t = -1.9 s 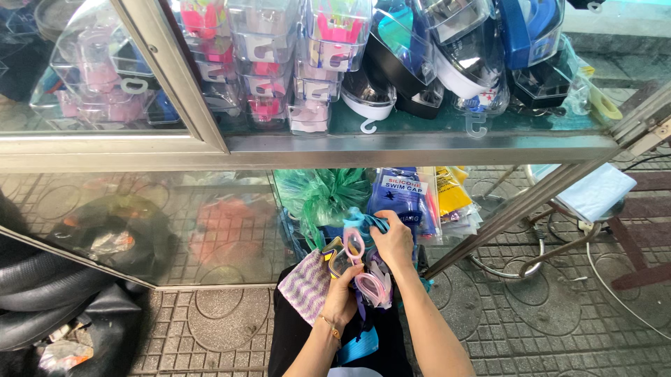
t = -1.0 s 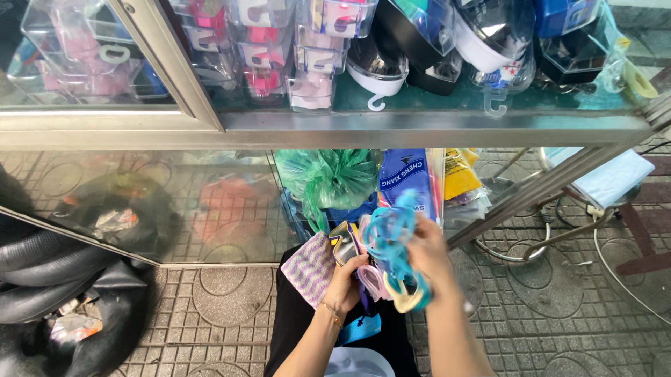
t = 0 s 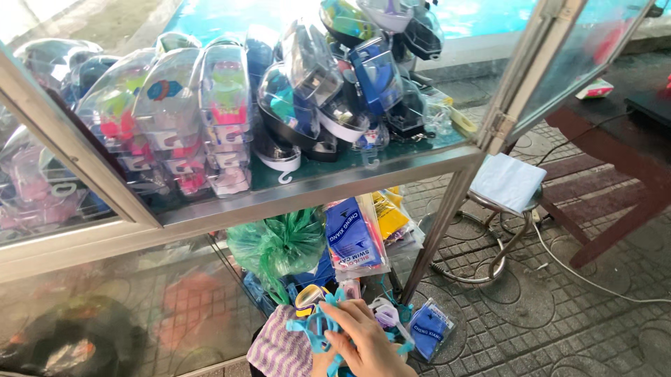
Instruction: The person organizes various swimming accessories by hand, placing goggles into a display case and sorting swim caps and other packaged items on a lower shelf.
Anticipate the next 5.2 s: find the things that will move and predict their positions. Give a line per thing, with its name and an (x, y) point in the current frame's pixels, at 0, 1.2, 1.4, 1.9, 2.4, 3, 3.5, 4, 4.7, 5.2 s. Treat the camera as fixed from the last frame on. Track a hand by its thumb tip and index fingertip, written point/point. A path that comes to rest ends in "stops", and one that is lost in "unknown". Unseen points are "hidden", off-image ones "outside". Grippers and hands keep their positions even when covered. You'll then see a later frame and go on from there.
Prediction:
bunch of pink and yellow-black goggles: (311, 301) (426, 27) (421, 15) (408, 45) (417, 34) (406, 29) (409, 34) (406, 49) stops
bunch of light blue goggles: (327, 333) outside outside outside (476, 10) (480, 9) (462, 31) (428, 35) stops
stack of packaged swim caps: (353, 236) (353, 236) (353, 236) (353, 236) (353, 236) (353, 236) (353, 236) (353, 236) (345, 247) (349, 230)
left hand: (331, 325)/(330, 310) (473, 50)/(477, 33) (468, 23)/(471, 10) (440, 27)/(381, 56) (429, 132)/(452, 51) (441, 73)/(452, 30) (436, 113)/(456, 61) (365, 260)/(371, 238) (342, 267)/(329, 253) (363, 262)/(368, 242)
right hand: (328, 334)/(326, 302) (458, 104)/(511, 16) (457, 72)/outside (466, 52)/(482, 22) (458, 66)/(473, 16) (455, 123)/(466, 82) (443, 129)/(456, 90) (347, 217)/(349, 210) (336, 196)/(339, 193) (386, 273)/(393, 238)

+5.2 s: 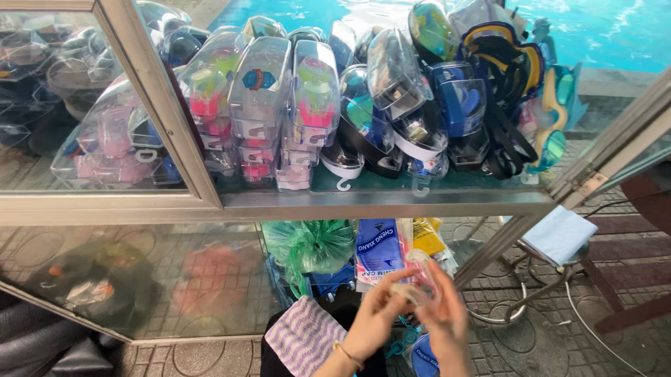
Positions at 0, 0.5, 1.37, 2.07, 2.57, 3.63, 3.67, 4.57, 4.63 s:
pink goggles with cream strap: (419, 281) (560, 109) hidden hidden hidden hidden hidden (552, 144) (552, 144)
small teal goggles: (404, 340) (404, 340) (404, 340) (404, 340) (443, 310) outside (488, 376) (428, 361) (432, 360)
left hand: (401, 289)/(409, 269) (419, 346)/(422, 300) (448, 330)/(453, 307) (438, 344)/(436, 332) (433, 348)/(432, 335) outside outside (416, 349)/(424, 351) (423, 352)/(429, 354)
right hand: (423, 305)/(436, 270) (549, 119)/(590, 91) (528, 188)/(535, 181) (417, 338)/(419, 330) (406, 331)/(407, 323) outside outside/(503, 375) outside/(421, 360) outside/(423, 354)

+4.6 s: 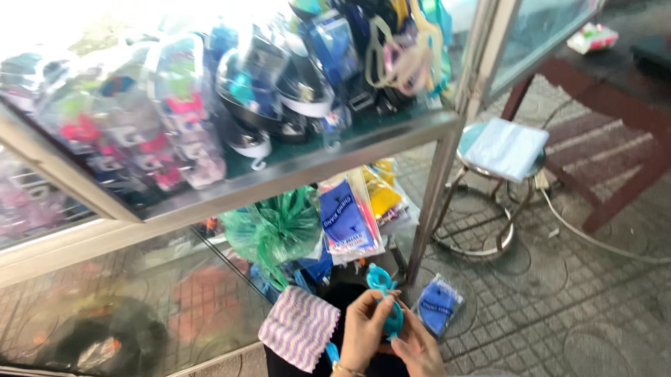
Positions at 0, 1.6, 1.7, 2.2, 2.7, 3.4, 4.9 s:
small teal goggles: (386, 298) (359, 46) (374, 37) stops
metal-framed glass cabinet door: (535, 37) (535, 37) (535, 37) (535, 37) (535, 37) outside (323, 158)
left hand: (385, 296)/(393, 297) (321, 294)/(326, 288) (323, 293)/(326, 288) (350, 283)/(354, 276) (370, 275)/(370, 265) (381, 305)/(379, 289) outside
right hand: (394, 338)/(394, 300) (380, 36)/(380, 30) (380, 61)/(376, 32) (380, 70)/(386, 29) (537, 91)/(533, 76) (544, 97)/(508, 84) (391, 219)/(421, 177)

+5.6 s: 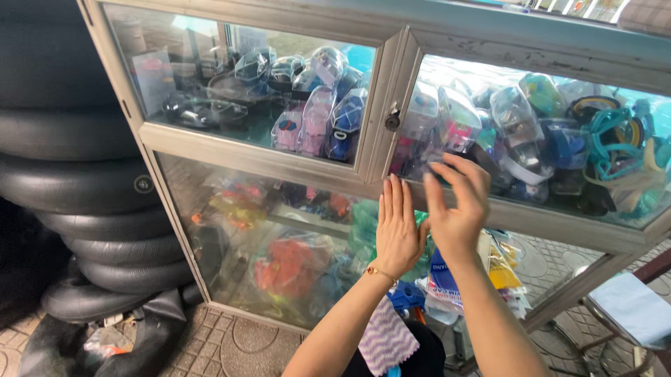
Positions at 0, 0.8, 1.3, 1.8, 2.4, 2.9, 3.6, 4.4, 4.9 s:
metal-framed glass cabinet door: (535, 141) (539, 140) (526, 140) (499, 149) stops
green plastic bag: (367, 228) (367, 228) (367, 228) (367, 228) (398, 237) (395, 246) (404, 239) stops
stack of packaged swim caps: (446, 278) (446, 278) (446, 278) (446, 278) (446, 278) (446, 278) (468, 258) (452, 269) (451, 267)
left hand: (432, 217)/(402, 180) (428, 219)/(405, 178) (428, 223)/(406, 183) (405, 293)/(397, 272) (396, 245)/(397, 232) (399, 241)/(393, 237) (436, 262)/(431, 260) (431, 259)/(428, 259) (443, 257)/(430, 255)
right hand: (430, 178)/(437, 167) (398, 128)/(395, 122) (385, 134)/(396, 106) (446, 261)/(446, 259) (414, 238)/(417, 238) (458, 250)/(466, 246) (484, 254)/(493, 254) (488, 262)/(494, 256) (498, 265)/(500, 261)

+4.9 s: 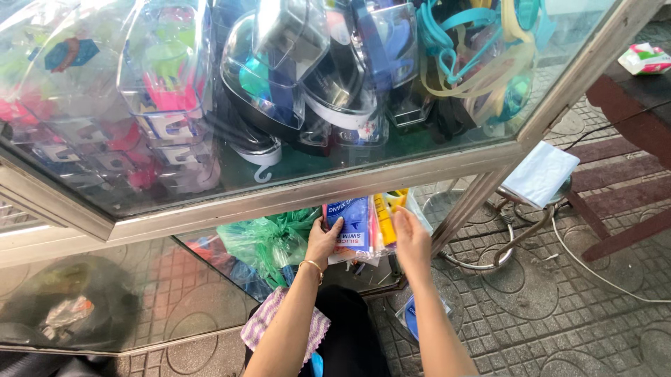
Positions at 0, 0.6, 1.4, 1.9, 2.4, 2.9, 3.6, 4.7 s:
yellow swim cap packet: hidden hidden hidden hidden hidden hidden (413, 208) (417, 224)
left hand: (341, 219)/(331, 216) (331, 215)/(338, 216) (353, 228)/(336, 219) (368, 241)/(330, 220) (370, 244)/(332, 220) (368, 246)/(331, 222) (370, 244)/(334, 223) (336, 221)/(343, 222)
right hand: (395, 216)/(399, 206) (338, 208)/(357, 191) (390, 196)/(387, 195) (417, 171)/(419, 168) (418, 194)/(418, 190) (409, 177)/(413, 158) (438, 164)/(444, 167) (462, 190)/(455, 190)

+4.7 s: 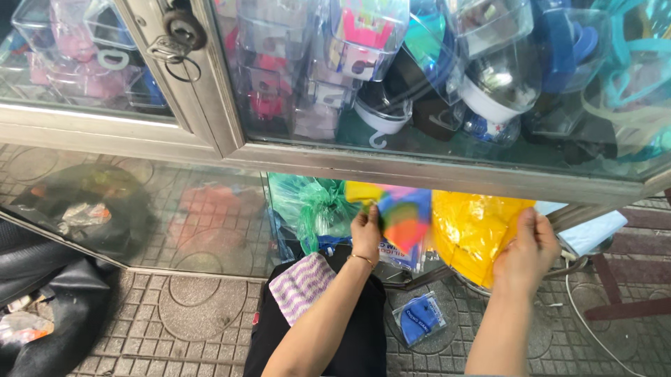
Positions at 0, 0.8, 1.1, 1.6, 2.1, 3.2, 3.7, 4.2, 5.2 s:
yellow swim cap packet: (480, 232) (318, 200) (252, 214) (230, 216) (225, 215) (222, 202) stops
multicolored swim cap: (396, 213) (378, 208) (361, 220) (361, 220) (363, 223) (407, 227) (381, 225) (377, 212) (383, 227)
yellow swim cap packet with printed text: hidden (436, 221) (436, 221) (436, 221) (436, 221) (436, 221) (425, 218) (473, 230) (226, 213)
left hand: (374, 208)/(380, 211) (364, 227)/(362, 219) (359, 231)/(357, 229) (362, 228)/(359, 227) (355, 227)/(357, 225) (405, 236)/(392, 218) (407, 241)/(392, 232) (379, 207)/(374, 201) (402, 238)/(397, 226)
right hand: (530, 213)/(522, 211) (346, 161)/(343, 155) (267, 183)/(263, 171) (259, 205)/(258, 194) (262, 220)/(253, 210) (415, 233)/(419, 231) (423, 227)/(417, 224) (497, 245)/(498, 228) (265, 218)/(256, 217)

